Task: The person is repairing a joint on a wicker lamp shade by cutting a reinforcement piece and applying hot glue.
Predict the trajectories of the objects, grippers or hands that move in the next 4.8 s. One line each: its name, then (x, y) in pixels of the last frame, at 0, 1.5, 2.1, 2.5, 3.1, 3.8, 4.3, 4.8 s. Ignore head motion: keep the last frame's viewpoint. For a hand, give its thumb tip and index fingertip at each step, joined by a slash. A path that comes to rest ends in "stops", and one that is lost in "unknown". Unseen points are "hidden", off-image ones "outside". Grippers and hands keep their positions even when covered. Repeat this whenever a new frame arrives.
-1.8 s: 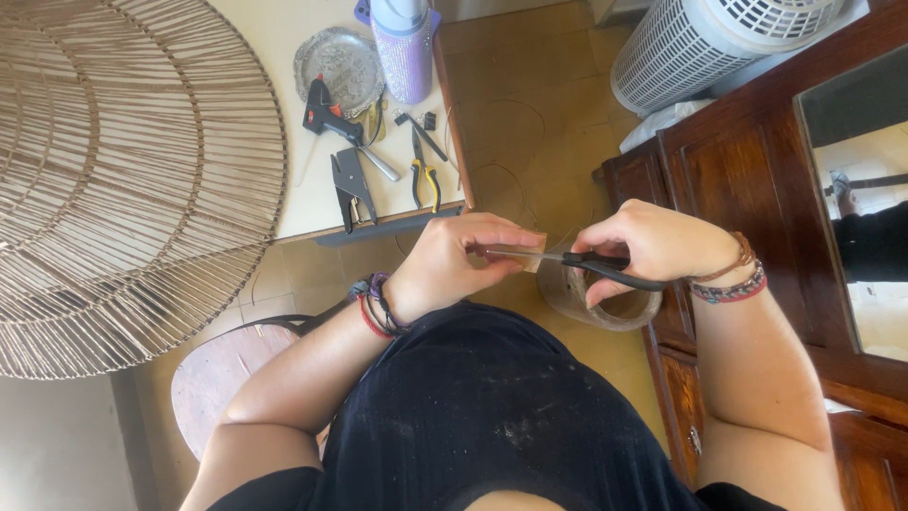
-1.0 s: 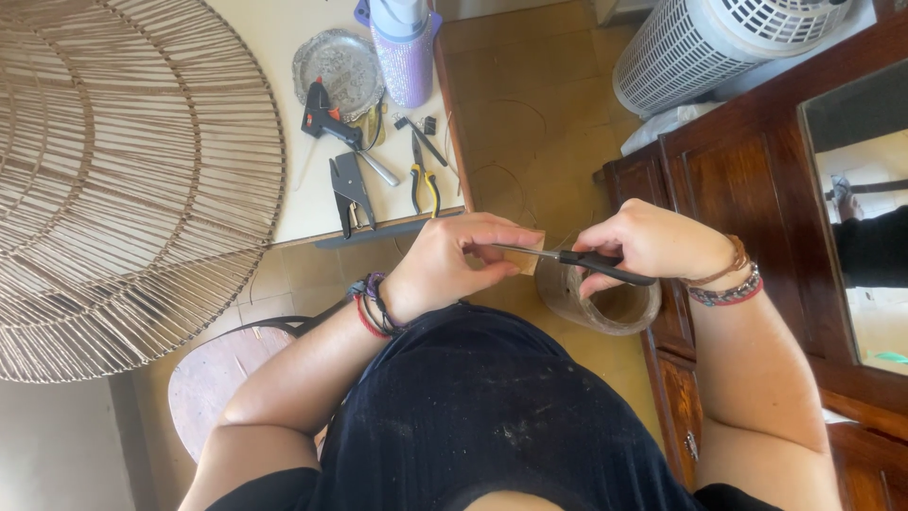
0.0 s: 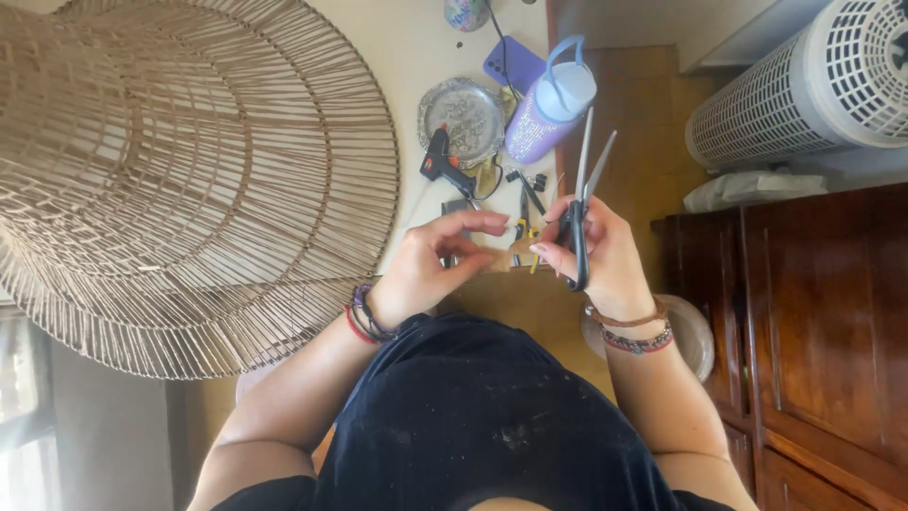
black-handled scissors: (577, 207) (500, 230) (500, 222) stops
tan wicker cord: hidden (639, 307) (639, 307) (639, 307) (650, 307) (669, 407) (649, 433) (633, 442)
small brown tape piece: (501, 260) (458, 226) stops
small brown tape piece: (512, 221) hidden hidden hidden hidden hidden hidden (155, 301)
left hand: (488, 261)/(503, 222) (457, 224)/(457, 219) (538, 266)/(534, 266) (640, 333)/(639, 338) (650, 356)/(653, 352) (616, 394)/(616, 371) (632, 420)/(636, 392) (627, 455)/(623, 440)
right hand: (536, 250)/(549, 220) (500, 243)/(510, 240) (602, 316)/(601, 314) (664, 335)/(667, 334) (666, 321)/(667, 322) (756, 435)/(753, 430) (696, 455)/(699, 452) (653, 470)/(653, 455)

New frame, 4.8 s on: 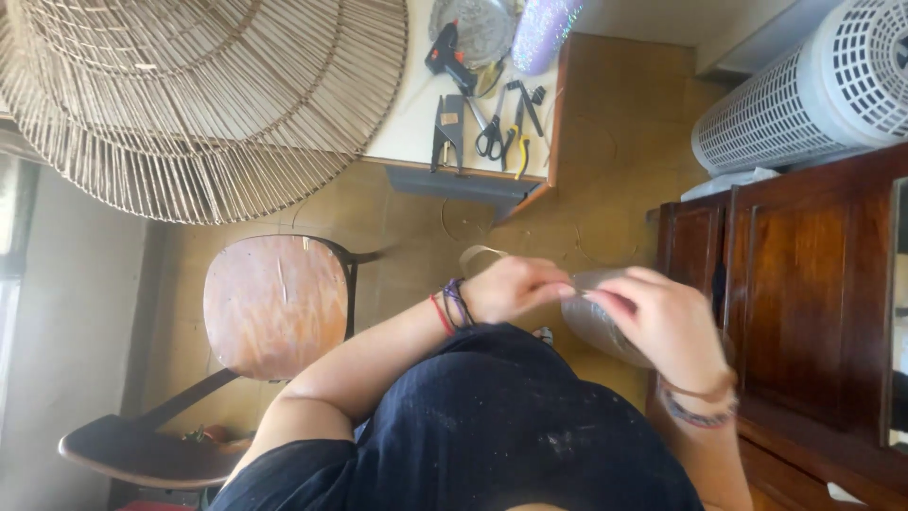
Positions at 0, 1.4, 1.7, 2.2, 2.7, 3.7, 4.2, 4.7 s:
yellow and black pliers: (516, 138) (516, 138) (516, 138) (516, 138) (516, 138) (516, 138) (547, 95) (570, 87)
tan wicker cord: (579, 290) (572, 265) (574, 274) (563, 250) (559, 172) (495, 137) (528, 93) (556, 98)
left hand: (570, 292)/(570, 296) (513, 243)/(510, 243) (556, 274)/(577, 254) (553, 247)/(565, 220) (551, 168)/(557, 166) (477, 131)/(467, 126) (534, 81)/(527, 93) (563, 84)/(554, 98)
right hand: (592, 301)/(594, 291) (639, 290)/(646, 298) (588, 282)/(596, 288) (576, 247)/(582, 254) (578, 159)/(577, 165) (530, 152)/(538, 148) (564, 104)/(545, 126) (582, 90)/(567, 127)

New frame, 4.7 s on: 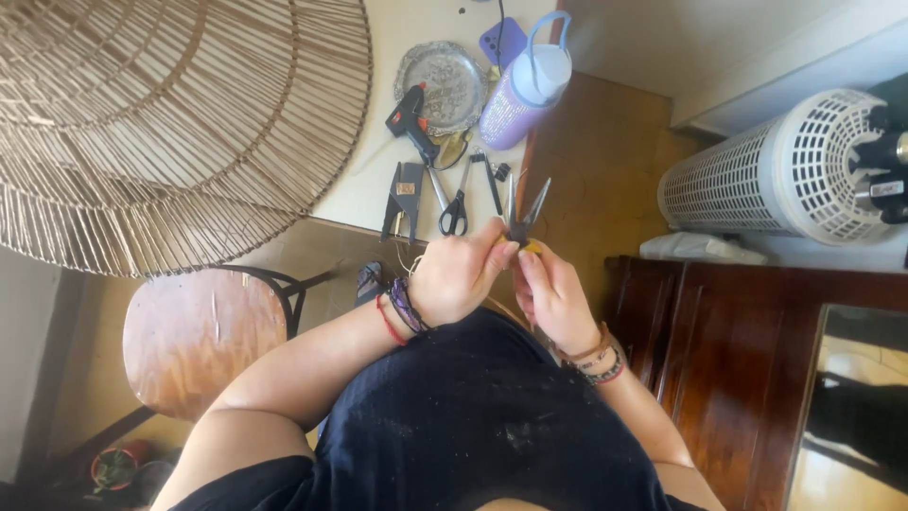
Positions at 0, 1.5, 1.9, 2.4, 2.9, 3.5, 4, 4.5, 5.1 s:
black-handled scissors: (457, 203) (457, 203) (469, 199) (566, 306) (635, 382) (752, 441) (789, 440) (801, 432) (717, 413)
yellow and black pliers: (519, 238) (488, 187) (486, 200) stops
tan wicker cord: (505, 241) (433, 240) (432, 249) (488, 286) (616, 348) (736, 410) (734, 408) (733, 375) (741, 409)
left hand: (509, 244)/(501, 245) (400, 251)/(425, 248) (389, 260)/(423, 252) (447, 287)/(484, 287) (622, 323)/(619, 351) (713, 408)/(727, 407) (731, 376)/(715, 403) (697, 361)/(702, 379) (733, 400)/(725, 416)
right hand: (530, 248)/(512, 277) (452, 216)/(475, 195) (456, 214)/(476, 209) (533, 320)/(557, 296) (601, 414)/(606, 387) (712, 468)/(703, 426) (751, 460)/(736, 425) (778, 441)/(742, 407) (676, 436)/(698, 407)

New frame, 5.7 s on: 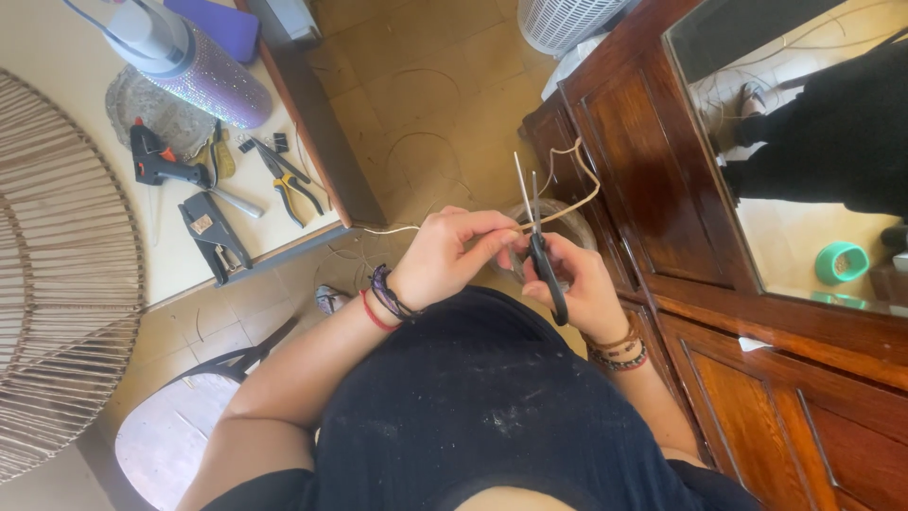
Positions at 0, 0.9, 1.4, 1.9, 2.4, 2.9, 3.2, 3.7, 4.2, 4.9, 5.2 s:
black-handled scissors: (536, 240) (349, 212) (280, 228) (248, 209) (254, 220) stops
yellow and black pliers: (285, 180) (285, 180) (285, 180) (285, 180) (285, 180) (288, 185) (276, 193) (59, 301) outside (80, 295) (69, 292)
tan wicker cord: (524, 227) (322, 218) (171, 287) (75, 296) (8, 307) outside outside outside outside outside outside
left hand: (513, 230)/(525, 245) (320, 232)/(347, 243) (173, 301)/(199, 293) (75, 309)/(112, 310) (8, 320)/(50, 314) outside/(41, 330) outside outside outside outside outside
right hand: (511, 289)/(519, 250) (405, 239)/(397, 201) (323, 235)/(321, 219) (294, 219)/(301, 205) (337, 213)/(344, 177) (325, 215)/(332, 179) (315, 218)/(338, 202) (141, 288)/(113, 287) (76, 321)/(18, 311) (132, 278)/(92, 271) (115, 281)/(73, 274)

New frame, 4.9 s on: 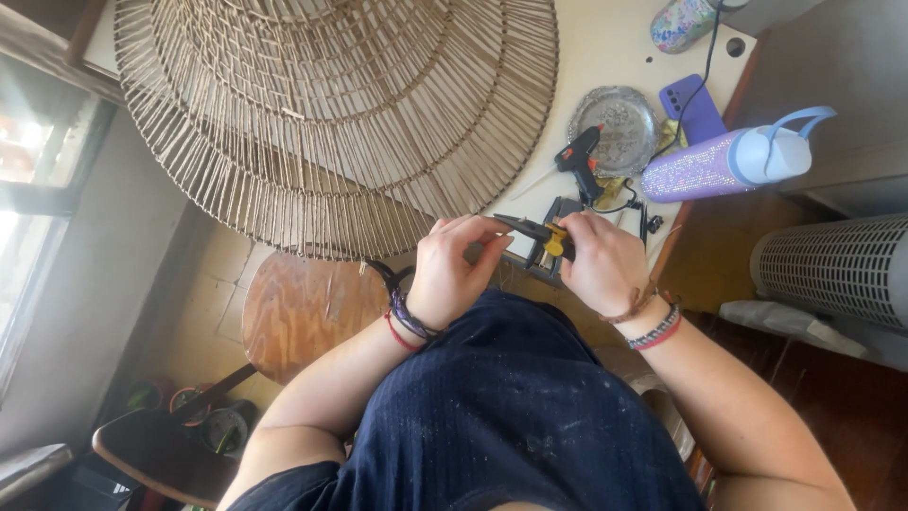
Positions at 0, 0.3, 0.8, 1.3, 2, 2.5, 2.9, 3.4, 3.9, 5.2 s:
yellow and black pliers: (550, 238) (557, 236) (571, 237) (616, 252) (623, 256) stops
black hot glue gun: (579, 155) (579, 155) (579, 155) (579, 155) (583, 151) (600, 142) (636, 122) (677, 165) (664, 177) (651, 182)
tan wicker cord: (502, 234) (508, 231) (541, 230) (604, 219) (592, 188) (556, 170) (558, 160) (582, 157) (583, 168) (528, 141)
left hand: (505, 238)/(507, 234) (511, 237)/(515, 230) (540, 236)/(549, 222) (601, 226)/(608, 215) (587, 196)/(587, 192) (557, 179)/(552, 175) (558, 169)/(557, 167) (585, 168)/(584, 175) (591, 179)/(586, 182) (516, 159)/(527, 163)
right hand: (570, 251)/(563, 227) (569, 248)/(562, 223) (581, 252)/(577, 224) (609, 266)/(610, 261) (590, 192)/(599, 190) (590, 169)/(609, 154) (628, 136)/(627, 152) (681, 181)/(674, 155) (670, 192)/(674, 170) (653, 194)/(650, 167)

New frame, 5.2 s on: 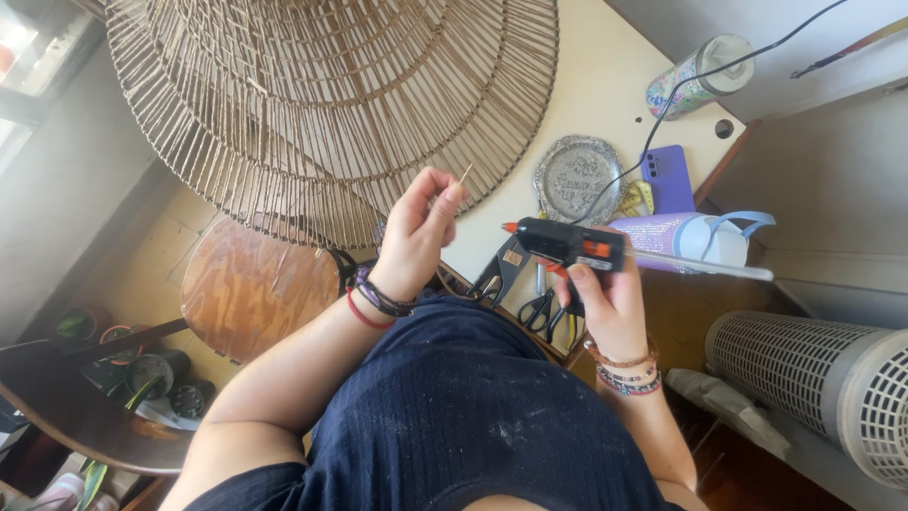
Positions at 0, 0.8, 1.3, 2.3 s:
black hot glue gun: (570, 247) (534, 270) (580, 231) (591, 228)
tan wicker cord: (464, 176) (563, 234) (475, 175) (512, 201)
left hand: (448, 190)/(460, 197) (553, 262)/(533, 250) (465, 202)/(469, 171) (496, 225)/(504, 202)
right hand: (572, 259)/(577, 232) (503, 268)/(525, 262) (584, 247)/(595, 207) (594, 244)/(597, 230)

